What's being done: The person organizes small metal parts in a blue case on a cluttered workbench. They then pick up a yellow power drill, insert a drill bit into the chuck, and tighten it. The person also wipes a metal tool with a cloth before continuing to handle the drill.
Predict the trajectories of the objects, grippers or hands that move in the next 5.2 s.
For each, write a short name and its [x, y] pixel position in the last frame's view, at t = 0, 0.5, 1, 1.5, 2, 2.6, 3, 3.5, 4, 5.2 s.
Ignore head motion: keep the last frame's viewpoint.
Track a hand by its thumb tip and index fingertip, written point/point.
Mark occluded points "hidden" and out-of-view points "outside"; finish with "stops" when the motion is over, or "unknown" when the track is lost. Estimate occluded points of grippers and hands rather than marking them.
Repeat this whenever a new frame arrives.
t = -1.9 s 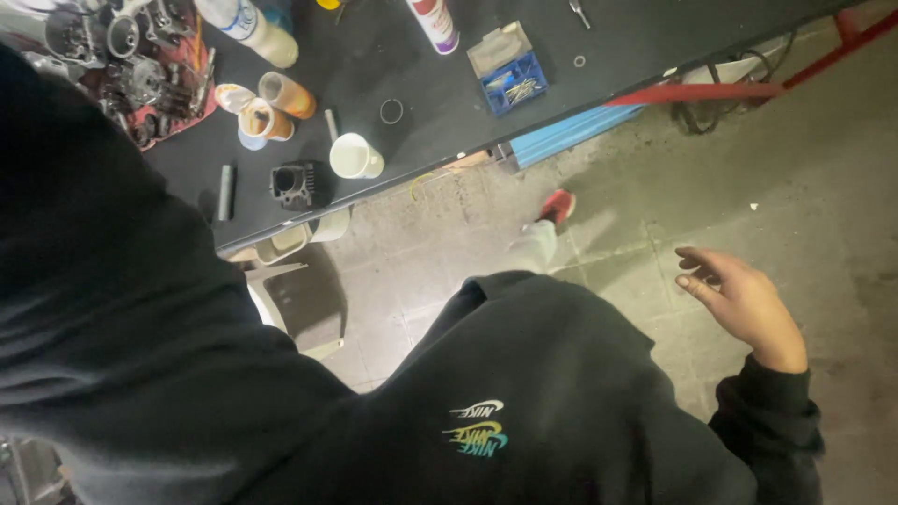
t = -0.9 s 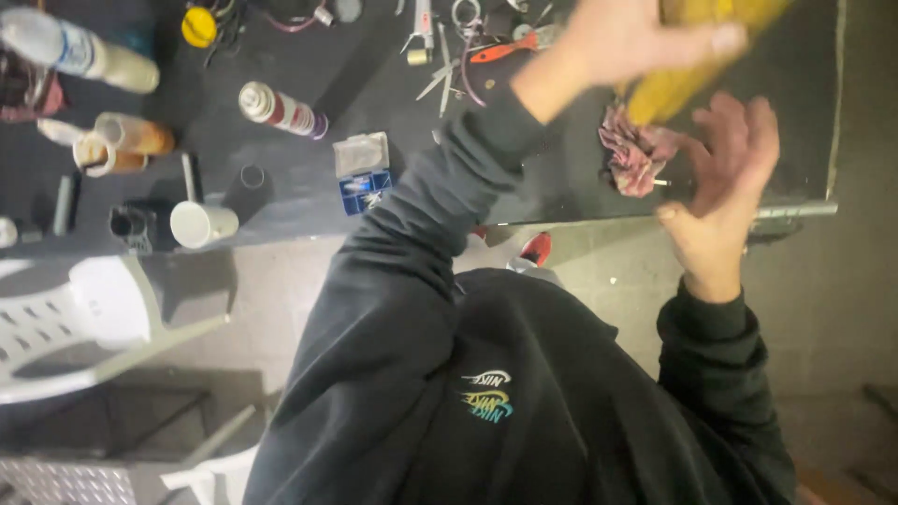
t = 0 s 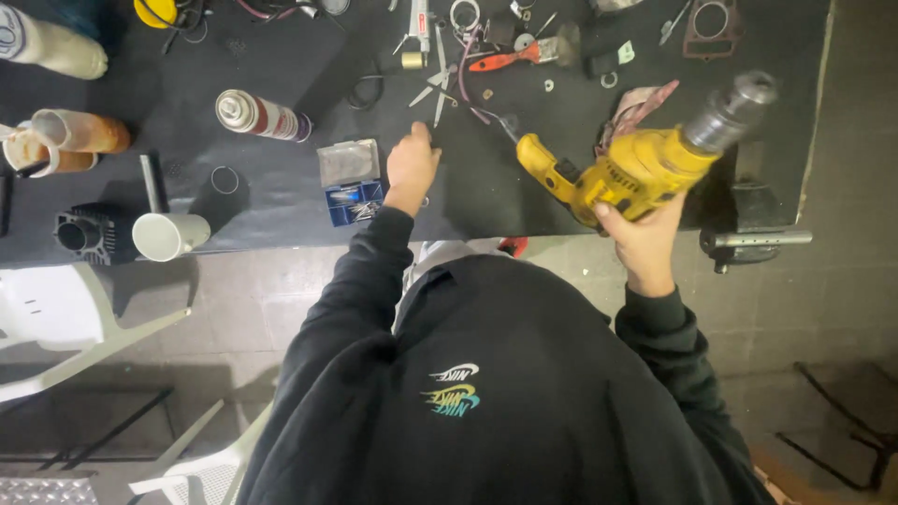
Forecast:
yellow power drill: [648, 168] [599, 174] [578, 187] [552, 192] [559, 202] [589, 208] [595, 210] [598, 204] [598, 211] [566, 220]
metal drill bit: [427, 160] [416, 165] [445, 121] [575, 51] [590, 42] outside [585, 13] [588, 2] [599, 15] [535, 7]
left hand: [440, 151]/[424, 137] [412, 167]/[408, 150] [445, 141]/[457, 112] [572, 39]/[578, 83] [572, 26]/[587, 82] outside/[635, 17] outside/[637, 39] outside/[639, 28] outside/[646, 48] [589, 178]/[594, 161]
right hand: [600, 205]/[652, 156] [562, 210]/[610, 157] [546, 226]/[594, 162] [526, 236]/[570, 163] [545, 243]/[589, 161] [546, 274]/[541, 231] [558, 276]/[551, 234] [567, 269]/[556, 233] [558, 271]/[550, 238] [526, 273]/[536, 202]

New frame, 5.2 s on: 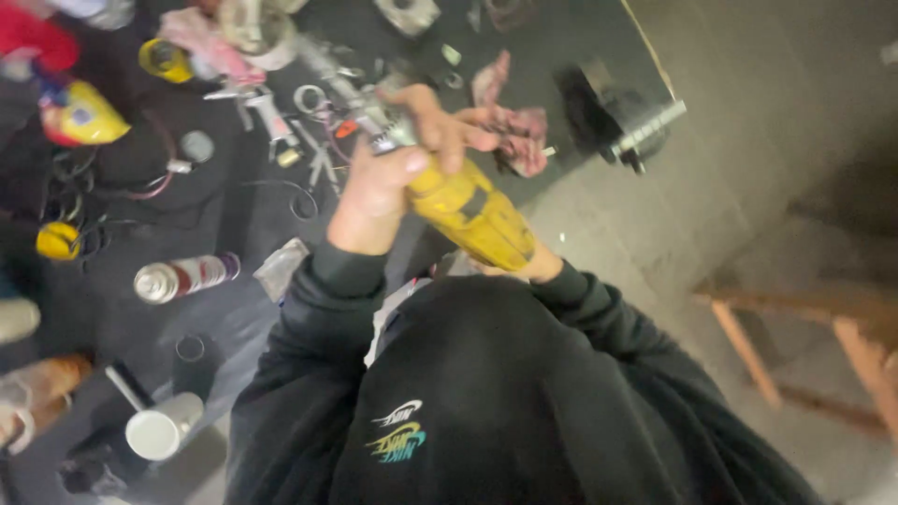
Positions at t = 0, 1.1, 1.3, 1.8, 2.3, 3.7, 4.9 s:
yellow power drill: [460, 203] [471, 217] [493, 209] [481, 231] [495, 219] [499, 211] [439, 190]
metal drill bit: [320, 63] [537, 96] [590, 116] [560, 154] [586, 160] [592, 157] [484, 123]
left hand: [424, 159]/[429, 145] [502, 155]/[501, 83] [417, 282]/[448, 190] [438, 270]/[443, 231] [442, 240]/[456, 212] [438, 226]/[475, 194] [456, 201]/[448, 163]
right hand: [471, 266]/[444, 205] [475, 226]/[467, 177] [527, 211]/[500, 170] [525, 190]/[499, 188] [535, 184]/[521, 186] [538, 180]/[528, 180] [573, 187]/[568, 184]

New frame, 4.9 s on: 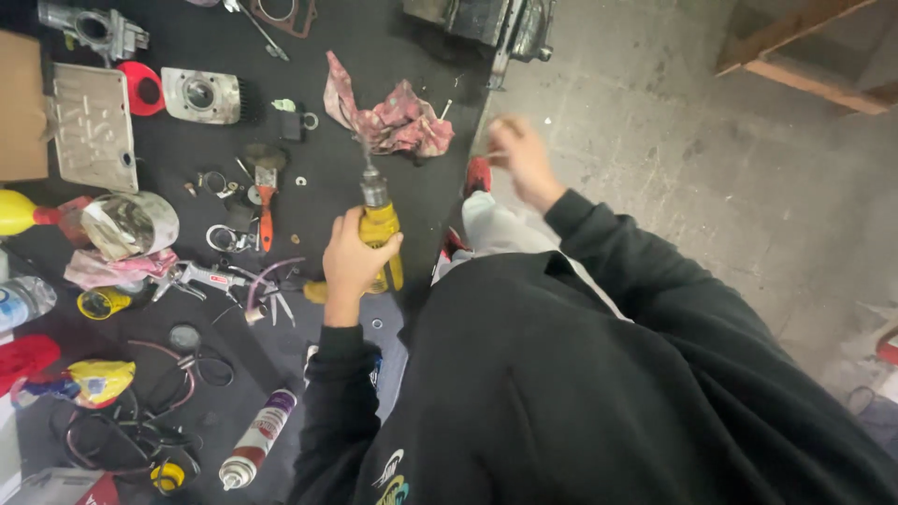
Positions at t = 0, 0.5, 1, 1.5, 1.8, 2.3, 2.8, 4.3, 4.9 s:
yellow power drill: [377, 238] [391, 230] [387, 240] [364, 253] [367, 244] [347, 278] [330, 280] [317, 208] [317, 208]
metal drill bit: [365, 149] [394, 144] [392, 156] [354, 158] [356, 162] [359, 198] [356, 193] hidden hidden
pink patterned rag: [389, 118] [389, 118] [389, 118] [389, 118] [389, 118] [328, 154] [340, 108] [439, 153] [475, 109]
metal tube with holes: [507, 35] [489, 73] [500, 182] [470, 162] [395, 70] [378, 56] stops
bench vise screw handle: [542, 53] [542, 53] [542, 53] [542, 53] [542, 53] [542, 53] hidden [548, 27] [547, 29]
left hand: [399, 237]/[366, 209] [406, 229]/[374, 207] [405, 231]/[373, 208] [380, 235]/[345, 214] [387, 231]/[350, 219] [381, 275]/[348, 247] [369, 273]/[338, 248] [433, 157]/[436, 179] [459, 118]/[462, 137]
right hand: [494, 127]/[491, 120] [475, 112]/[464, 116] [515, 207]/[518, 198] [492, 184]/[493, 176] [425, 91]/[438, 70] [321, 140]/[306, 129] [340, 145]/[328, 120] [556, 52]/[547, 30] [528, 119]/[484, 50]

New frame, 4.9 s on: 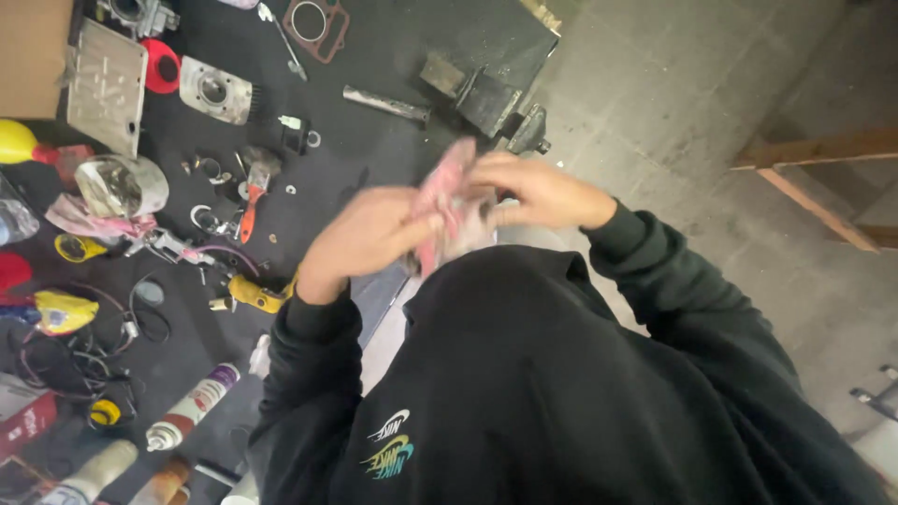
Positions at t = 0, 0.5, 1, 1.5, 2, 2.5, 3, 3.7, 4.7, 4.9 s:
pink patterned rag: [449, 210] [461, 122] [475, 92] [476, 123] [517, 170] [492, 184] [517, 105] stops
metal tube with holes: [386, 104] [386, 104] [386, 104] [386, 104] [386, 104] [386, 104] [386, 104] [487, 103] [522, 102] [520, 105]
bench vise screw handle: [540, 144] [540, 144] [540, 144] [540, 144] [540, 144] [540, 144] [542, 157] [543, 169] hidden hidden
left hand: [429, 219]/[432, 228] [316, 48]/[353, 43] [438, 32]/[479, 27] [454, 78]/[509, 59] [491, 226]/[497, 138] [457, 137]/[454, 124] [403, 69]/[398, 39] [481, 147]/[471, 109] [512, 142]/[507, 113] [507, 144]/[504, 118]
right hand: [491, 236]/[469, 167] [593, 194]/[586, 176] [531, 183]/[519, 150] [488, 167]/[500, 104] [512, 115]/[511, 90] [518, 219]/[509, 197] [595, 142]/[603, 110] [530, 159]/[522, 140] [529, 79]/[544, 59] [578, 77]/[563, 74]

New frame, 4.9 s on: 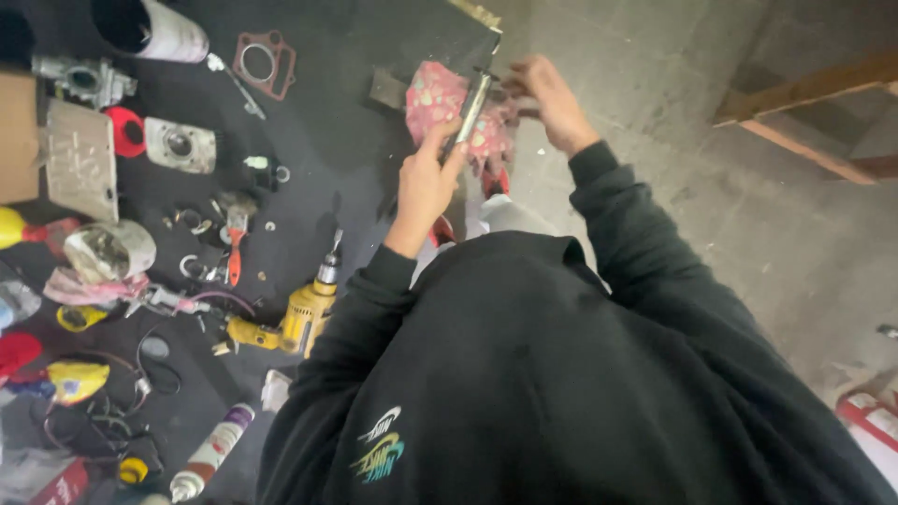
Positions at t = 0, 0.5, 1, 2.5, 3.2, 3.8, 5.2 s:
pink patterned rag: [452, 112] [477, 110] [470, 120] stops
bench vise screw handle: hidden hidden hidden hidden hidden [524, 161] [507, 168]
left hand: [464, 149]/[458, 124] [465, 151]/[458, 125] [466, 149]/[459, 126] [465, 155]/[437, 135] [456, 158]/[461, 167] stops
right hand: [528, 72]/[515, 70] [561, 103]/[531, 106] [587, 104]/[559, 138] [494, 70]/[488, 57] [480, 93]/[474, 80] [524, 199]/[506, 169] [516, 187]/[504, 183]

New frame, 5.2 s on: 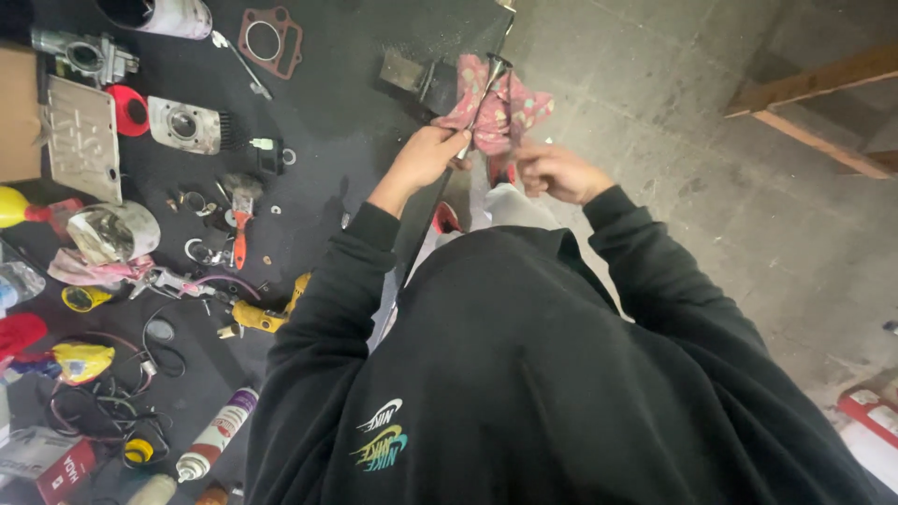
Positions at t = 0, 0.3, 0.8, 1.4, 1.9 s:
metal tube with holes: [481, 107] [477, 106] [478, 100] [469, 126] [471, 126]
bench vise screw handle: [516, 151] [529, 121] [534, 75] [527, 120] [531, 127]
left hand: [467, 133]/[469, 147] [467, 134]/[467, 152] [466, 130]/[468, 142] [463, 165]/[462, 172] [384, 244]/[380, 236]
right hand: [526, 171]/[513, 167] [528, 136]/[515, 118] [541, 106]/[524, 61] [516, 132]/[509, 101] [521, 125]/[524, 126]

